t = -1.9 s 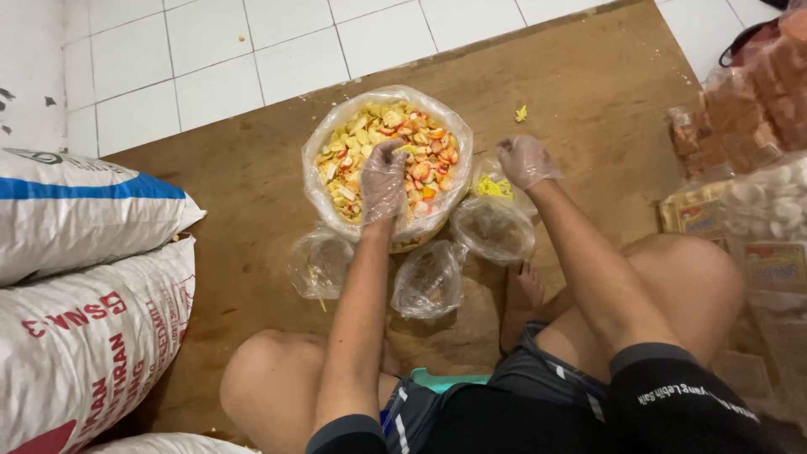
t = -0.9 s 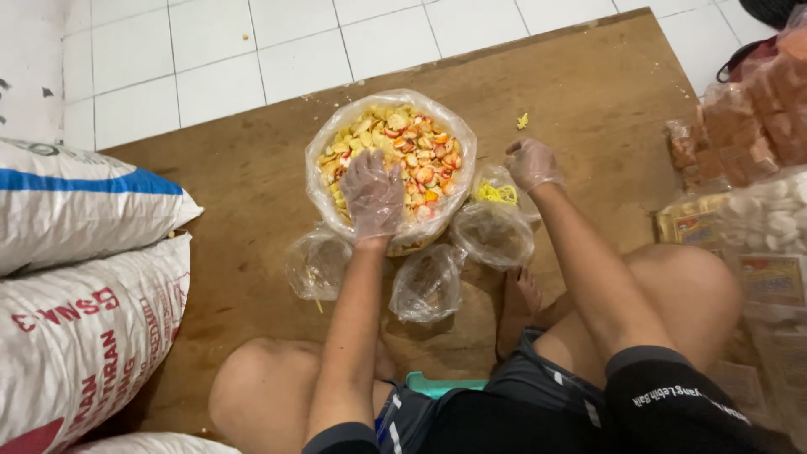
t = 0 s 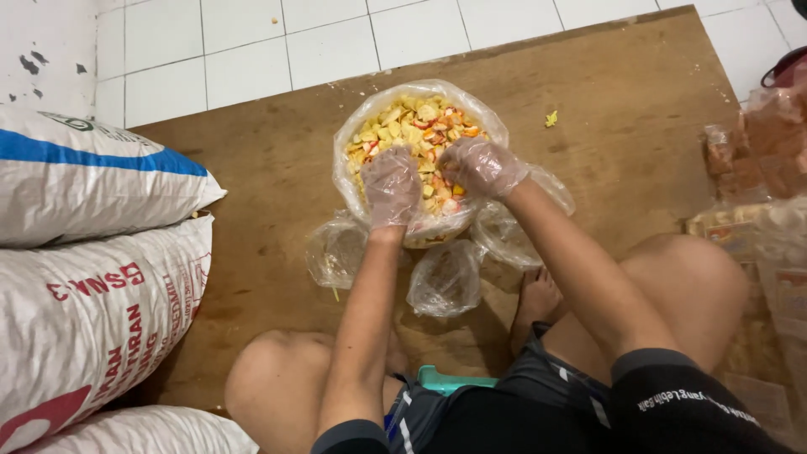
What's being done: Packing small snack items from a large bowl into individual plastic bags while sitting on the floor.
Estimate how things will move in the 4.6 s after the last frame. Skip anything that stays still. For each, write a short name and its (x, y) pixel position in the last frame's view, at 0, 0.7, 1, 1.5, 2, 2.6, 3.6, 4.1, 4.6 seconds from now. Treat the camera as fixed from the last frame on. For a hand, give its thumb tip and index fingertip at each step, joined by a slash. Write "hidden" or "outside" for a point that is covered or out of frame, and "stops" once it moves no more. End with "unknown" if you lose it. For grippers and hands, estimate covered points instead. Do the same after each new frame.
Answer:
curly yellow snack piece: hidden hidden hidden hidden hidden hidden (441, 130) (494, 111) (534, 155)
left hand: (418, 168)/(411, 167) (403, 153)/(403, 156) (390, 146)/(396, 148) (378, 163)/(379, 170) (398, 162)/(393, 170) (396, 158)/(390, 169) (414, 173)/(394, 160) stops
right hand: (445, 177)/(442, 166) (451, 153)/(444, 137) (448, 150)/(442, 143) (449, 152)/(450, 147) (455, 152)/(457, 146) (442, 147)/(442, 137) (444, 139)/(445, 128) (502, 116)/(501, 96) (541, 157)/(540, 147)

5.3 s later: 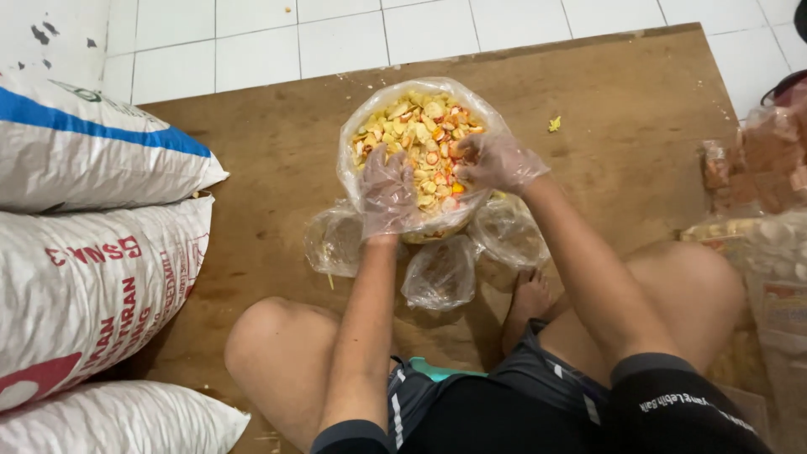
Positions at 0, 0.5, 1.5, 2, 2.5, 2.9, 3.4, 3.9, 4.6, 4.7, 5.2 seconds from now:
left hand: (411, 172)/(403, 157) (410, 174)/(404, 160) (410, 172)/(404, 158) (410, 169)/(406, 158) (439, 165)/(432, 166) (430, 165)/(428, 164) (425, 152)/(429, 151) (441, 174)/(440, 169) (443, 169)/(439, 177) (449, 174)/(450, 171) (450, 173)/(449, 171)
right hand: (458, 173)/(459, 152) (466, 177)/(461, 154) (487, 156)/(480, 146) (523, 179)/(522, 176) (457, 171)/(452, 159) (461, 162)/(457, 157) (498, 175)/(493, 159) (471, 159)/(464, 147) (469, 163)/(461, 153) stops

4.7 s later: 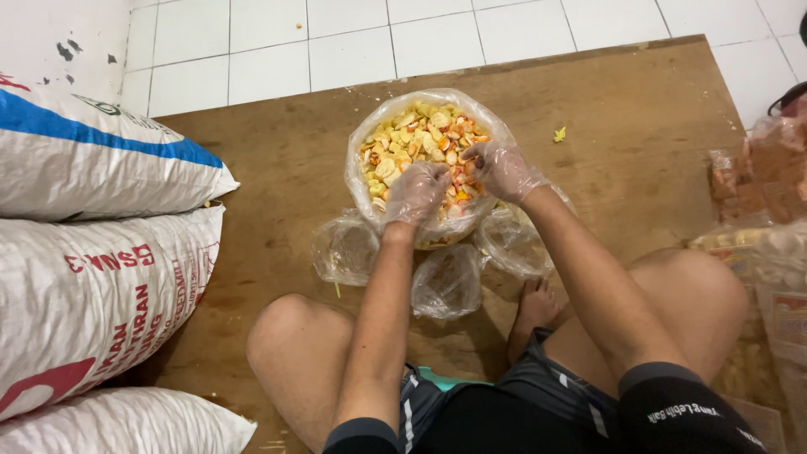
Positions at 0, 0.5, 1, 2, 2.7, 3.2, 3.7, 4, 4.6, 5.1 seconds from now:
left hand: (453, 181)/(453, 178) (454, 180)/(453, 178) (455, 166)/(457, 167) (459, 167)/(460, 165) (453, 173)/(455, 174) (458, 165)/(459, 165) (496, 177)/(501, 171) (515, 200)/(519, 190) (455, 166)/(450, 164) (482, 181)/(478, 170)
right hand: (471, 171)/(463, 161) (470, 174)/(463, 164) (476, 165)/(473, 152) (528, 179)/(529, 174) (473, 161)/(464, 158) (465, 153)/(471, 149) (498, 152)/(495, 135) (531, 155)/(528, 146) (539, 177)/(536, 172) (477, 164)/(474, 160)

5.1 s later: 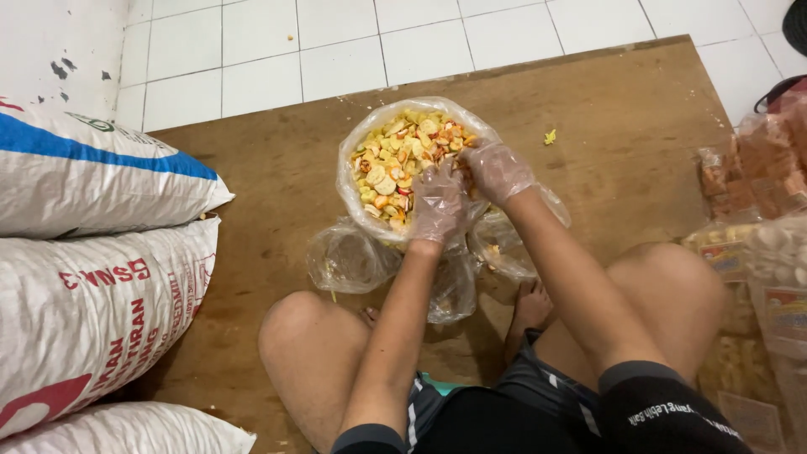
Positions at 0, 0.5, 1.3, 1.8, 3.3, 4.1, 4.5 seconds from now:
left hand: (472, 186)/(468, 175) (460, 197)/(458, 180) (480, 174)/(468, 188) (466, 188)/(452, 180) (499, 198)/(503, 193) (454, 180)/(452, 179) (459, 190)/(444, 188)
right hand: (467, 169)/(464, 165) (472, 158)/(468, 155) (516, 187)/(513, 183) (486, 165)/(486, 158) (502, 152)/(498, 141) (504, 168)/(503, 167) (462, 187)/(467, 182)

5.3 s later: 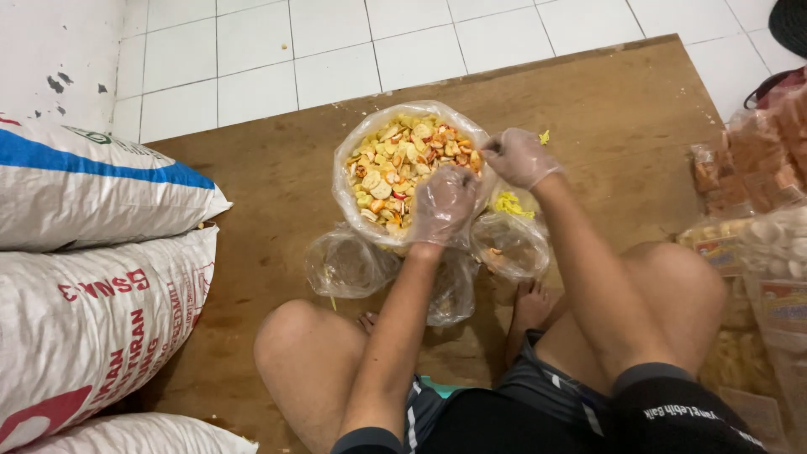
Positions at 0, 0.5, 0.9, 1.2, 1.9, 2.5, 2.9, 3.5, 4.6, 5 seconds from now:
left hand: (478, 185)/(474, 187) (461, 167)/(461, 169) (448, 177)/(437, 181) (451, 183)/(443, 185) (451, 178)/(451, 192) (456, 185)/(448, 189) (460, 179)/(450, 183) (485, 181)/(480, 183) (451, 187)/(446, 183) (446, 186)/(447, 182)
right hand: (483, 166)/(482, 164) (505, 193)/(511, 190) (499, 185)/(511, 187) (475, 164)/(480, 166) (473, 168)/(480, 173) (473, 163)/(476, 163) (472, 167)/(474, 165) (504, 154)/(505, 150) (466, 190)/(472, 189) (471, 190)/(481, 188)

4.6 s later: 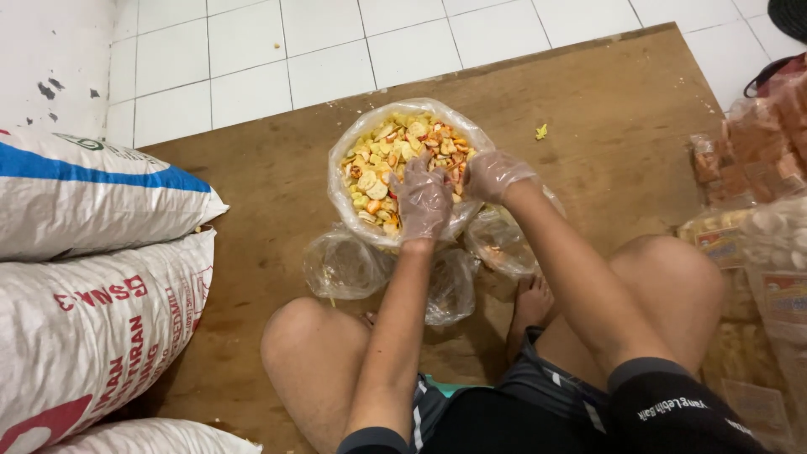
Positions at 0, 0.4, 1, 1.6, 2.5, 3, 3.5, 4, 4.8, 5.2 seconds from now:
left hand: (449, 188)/(444, 183) (444, 186)/(445, 182) (448, 185)/(444, 183) (451, 181)/(445, 183) (422, 170)/(420, 181) (441, 185)/(437, 183) (432, 177)/(427, 180) (433, 176)/(428, 187) (448, 172)/(445, 177) (493, 201)/(480, 203)
right hand: (464, 191)/(471, 189) (469, 190)/(480, 187) (467, 201)/(478, 195) (470, 181)/(472, 178) (511, 191)/(516, 193) (477, 166)/(480, 165) (467, 165)/(467, 170) (457, 162)/(461, 158) (469, 151)/(473, 149) (489, 157)/(495, 155)

